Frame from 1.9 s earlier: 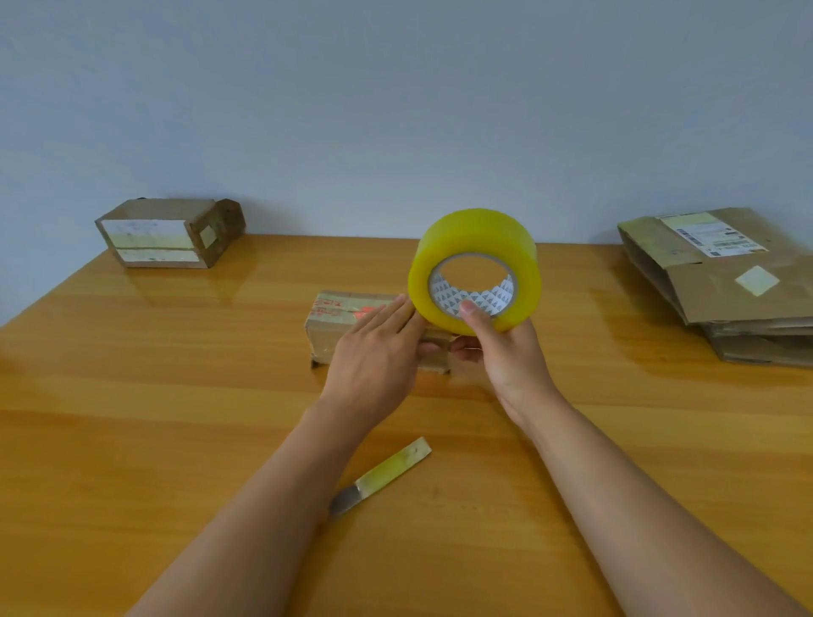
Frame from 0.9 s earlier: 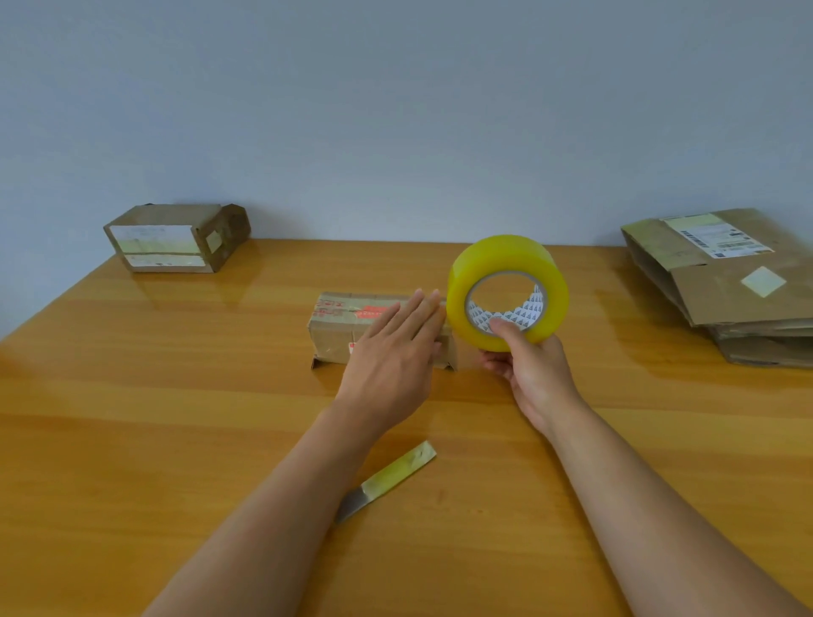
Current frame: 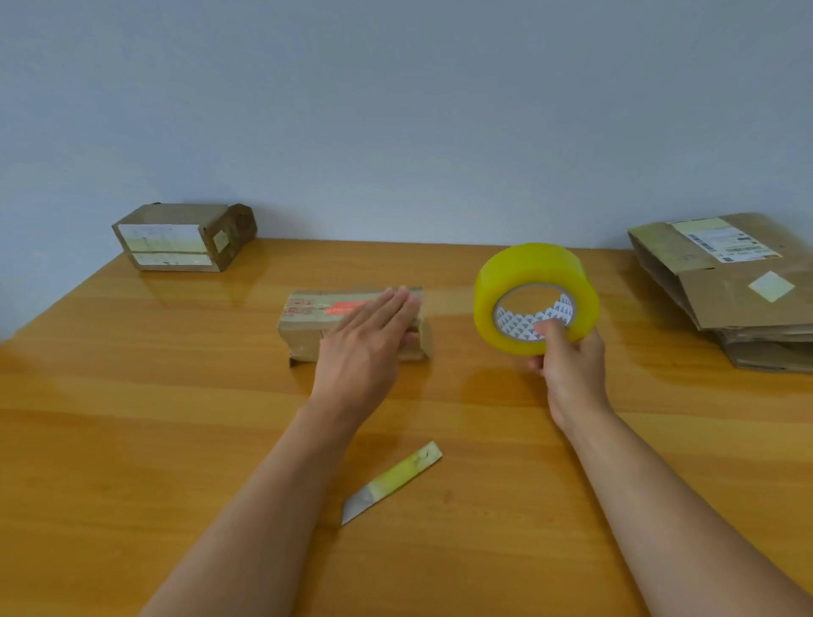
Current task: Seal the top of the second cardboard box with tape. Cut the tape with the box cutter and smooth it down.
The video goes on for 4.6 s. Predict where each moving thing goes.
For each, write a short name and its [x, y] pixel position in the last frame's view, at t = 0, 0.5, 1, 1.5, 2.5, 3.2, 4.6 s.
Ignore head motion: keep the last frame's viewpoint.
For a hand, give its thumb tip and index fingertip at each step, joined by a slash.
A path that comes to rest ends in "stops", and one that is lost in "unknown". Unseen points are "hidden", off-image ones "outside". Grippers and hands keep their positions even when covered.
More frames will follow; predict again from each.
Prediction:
small cardboard box with red label: [352, 324] [338, 329] [338, 330] [340, 330] [279, 327] stops
yellow roll of packing tape: [535, 300] [510, 313] [492, 322] [489, 321] [506, 319] [494, 318] [494, 318]
yellow box cutter: [391, 482] [391, 482] [391, 482] [391, 482] [391, 482] [401, 468] [404, 342]
left hand: [406, 327]/[407, 297] [391, 336]/[402, 311] [405, 336]/[411, 314] [403, 341]/[417, 301] [337, 337]/[353, 301] stops
right hand: [538, 322]/[541, 308] [529, 327]/[533, 317] [511, 335]/[523, 322] [494, 337]/[523, 321] [518, 327]/[572, 292] [396, 481]/[395, 458] [392, 342]/[392, 333]

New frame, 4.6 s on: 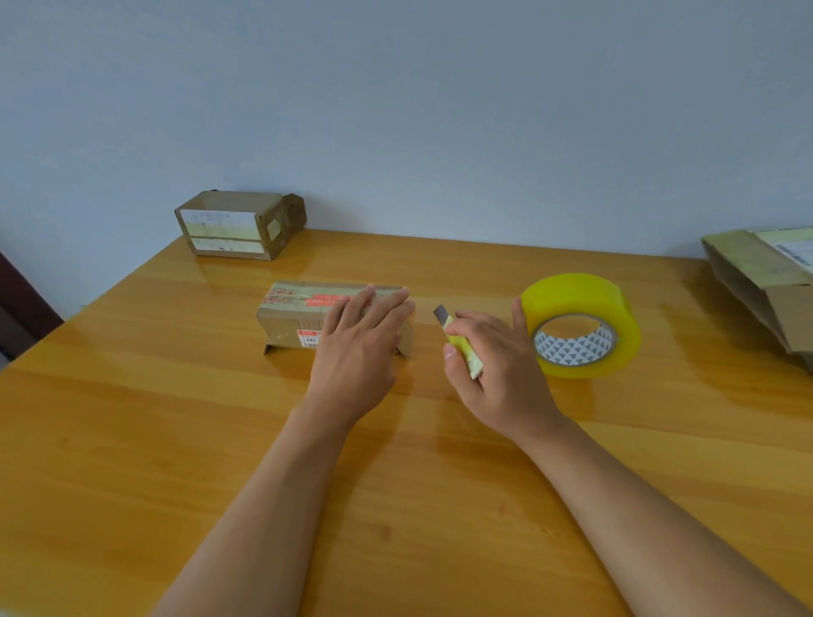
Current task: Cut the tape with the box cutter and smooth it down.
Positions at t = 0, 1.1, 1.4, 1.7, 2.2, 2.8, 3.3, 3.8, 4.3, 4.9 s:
small cardboard box with red label: [332, 317] [330, 318] [330, 318] [331, 316] [330, 318] [330, 316] [331, 316] [308, 316] stops
yellow box cutter: [460, 343] [446, 344] [444, 343] [445, 342] [452, 355] [427, 453] [436, 470] stops
left hand: [389, 337]/[405, 301] [385, 337]/[401, 301] [385, 337]/[401, 303] [385, 340]/[402, 305] [384, 338]/[401, 303] [386, 339]/[401, 301] [386, 338]/[403, 301] [365, 331]/[380, 296] [367, 333]/[385, 298] [367, 336]/[385, 302]
right hand: [451, 343]/[449, 333] [437, 349]/[437, 331] [433, 350]/[433, 330] [439, 344]/[434, 330] [443, 359]/[432, 354] [420, 434]/[418, 422] [452, 345]/[451, 320] [460, 337]/[458, 338] [426, 377]/[434, 368] [413, 325]/[410, 336]

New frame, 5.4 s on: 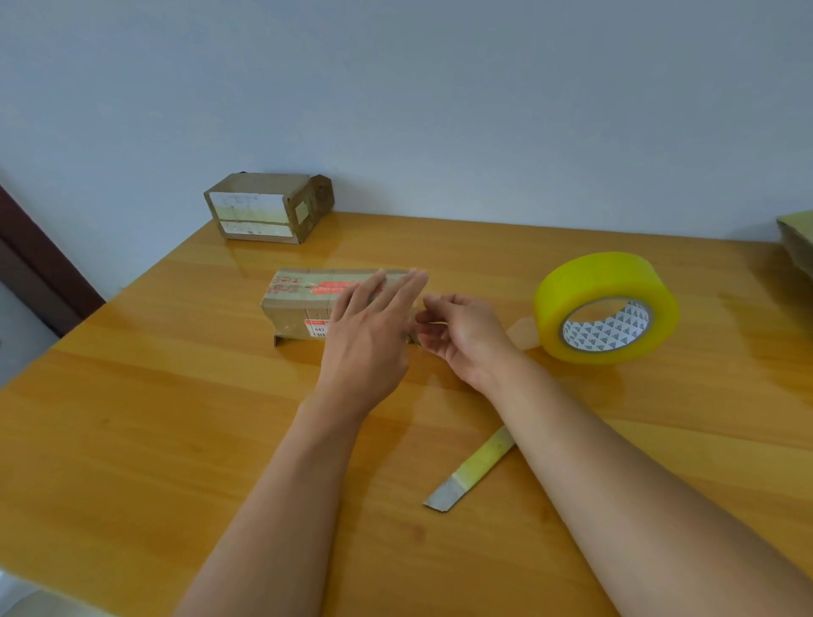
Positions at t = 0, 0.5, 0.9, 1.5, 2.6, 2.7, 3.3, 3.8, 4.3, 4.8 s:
small cardboard box with red label: [338, 305] [337, 304] [337, 303] [349, 280] [419, 295] [421, 294] [411, 264] [591, 308] [596, 353] [578, 355]
left hand: [401, 324]/[414, 275] [403, 320]/[399, 282] [405, 313]/[403, 278] [320, 270]/[262, 254] [419, 297]/[336, 270] [421, 296]/[338, 269] [354, 276]/[343, 293] [529, 343]/[487, 305] [535, 372]/[500, 334] [525, 357]/[489, 339]
right hand: [424, 299]/[425, 307] [409, 301]/[410, 309] [414, 296]/[407, 307] [414, 273]/[406, 298] [474, 294]/[488, 307] [480, 295]/[492, 305] [461, 303]/[484, 267] [696, 352]/[688, 311] [666, 408]/[654, 392] [661, 411]/[651, 371]

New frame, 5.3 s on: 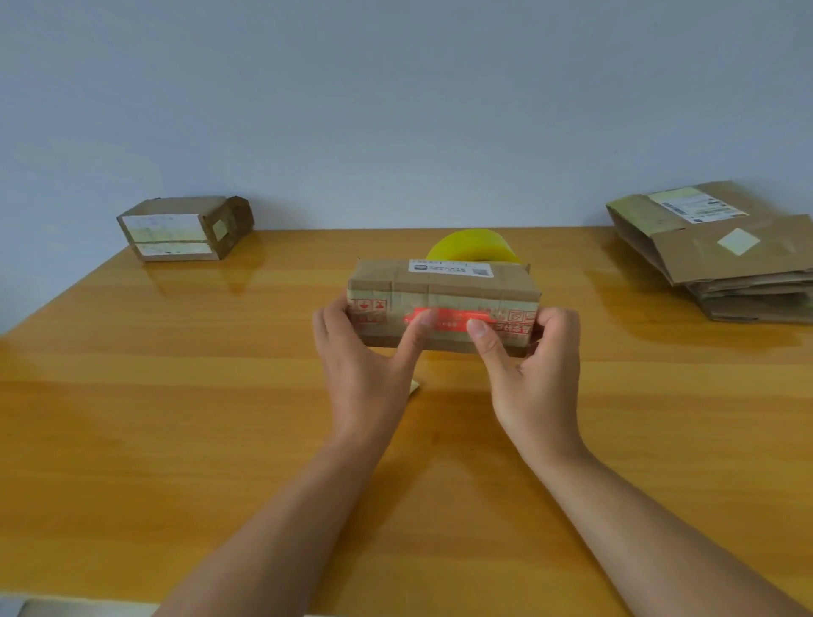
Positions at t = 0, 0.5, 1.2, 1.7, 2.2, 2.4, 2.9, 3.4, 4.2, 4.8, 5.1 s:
small cardboard box with red label: [442, 305] [449, 312] [451, 316] [448, 329] [447, 315] [444, 312] [410, 313] [309, 329] [291, 264] [279, 228] [279, 224]
left hand: [428, 311]/[369, 294] [434, 311]/[377, 301] [364, 306]/[383, 311] [371, 305]/[369, 337] [374, 306]/[378, 310] [390, 314]/[369, 294] [326, 343]/[326, 310] [273, 378]/[238, 307] [289, 291]/[275, 236] [274, 256]/[270, 210] [280, 255]/[270, 206]
right hand: [476, 318]/[518, 327] [495, 318]/[521, 331] [537, 319]/[525, 343] [517, 319]/[527, 357] [513, 322]/[519, 343] [499, 330]/[512, 340] [493, 335]/[490, 343] [367, 341]/[356, 288] [320, 270]/[305, 231] [309, 245]/[302, 207] [313, 242]/[316, 201]

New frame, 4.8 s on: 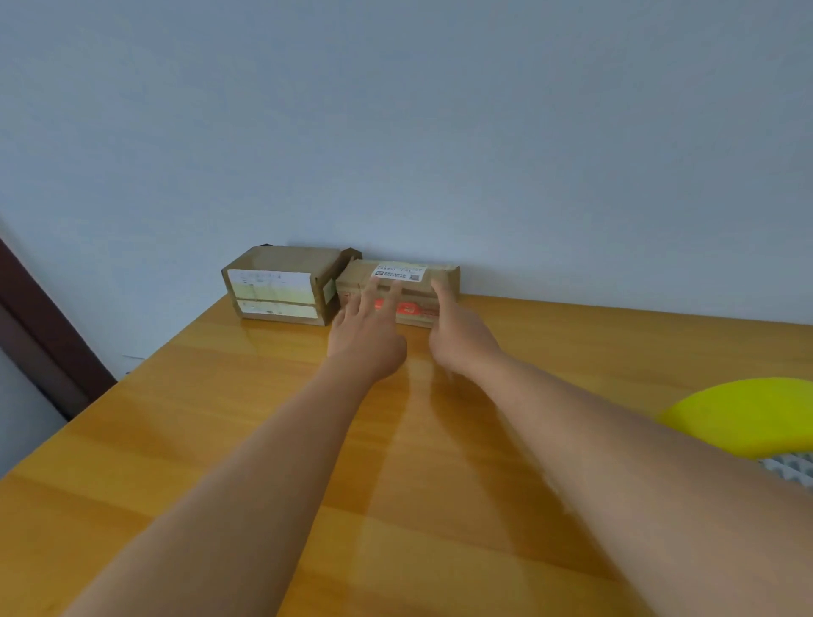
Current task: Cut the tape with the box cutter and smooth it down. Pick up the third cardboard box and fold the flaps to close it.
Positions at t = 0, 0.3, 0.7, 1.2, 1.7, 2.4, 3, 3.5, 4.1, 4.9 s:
left hand: [394, 334]/[395, 274] [402, 333]/[397, 270] [494, 319]/[471, 246] outside outside outside unknown
right hand: [442, 326]/[435, 273] [448, 323]/[455, 266] [554, 299]/[564, 228] outside outside outside unknown

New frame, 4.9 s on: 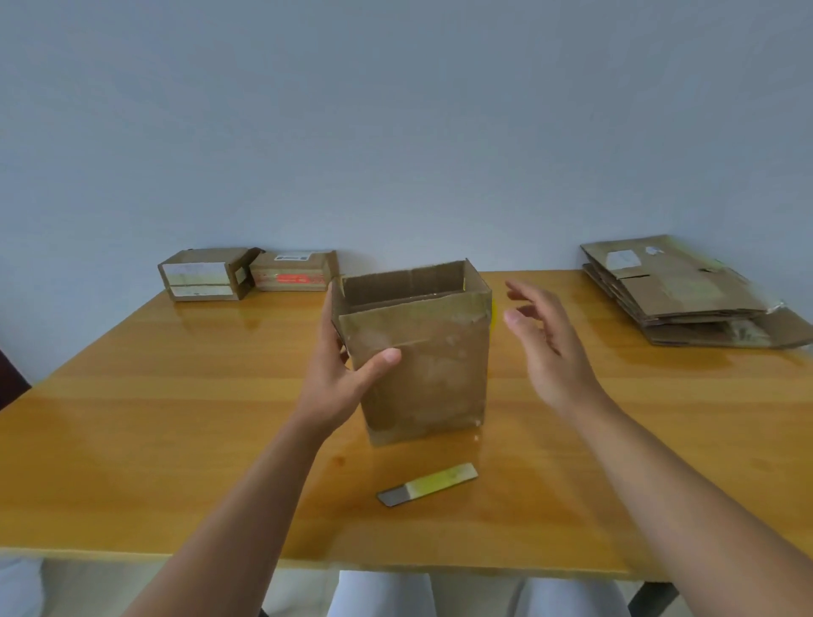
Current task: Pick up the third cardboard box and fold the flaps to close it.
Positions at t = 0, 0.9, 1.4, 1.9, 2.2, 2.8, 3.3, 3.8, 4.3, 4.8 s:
larger brown folding cardboard box: [417, 354] [430, 336] [428, 337] [433, 337] [433, 339] [426, 340] [427, 342] [428, 344] stops
left hand: [401, 348]/[350, 293] [411, 336]/[358, 272] [397, 323]/[363, 270] [370, 283]/[383, 256] [383, 284]/[378, 245] [374, 317]/[384, 270] [375, 308]/[392, 287] [382, 312]/[370, 266] [381, 323]/[380, 314] [399, 326]/[389, 308]
right hand: [507, 311]/[500, 284] [457, 333]/[487, 273] [458, 334]/[484, 272] [452, 331]/[475, 265] [453, 325]/[466, 276] [479, 299]/[457, 289] [472, 305]/[453, 300] [471, 309]/[497, 267] [471, 305]/[464, 293] [453, 333]/[464, 295]

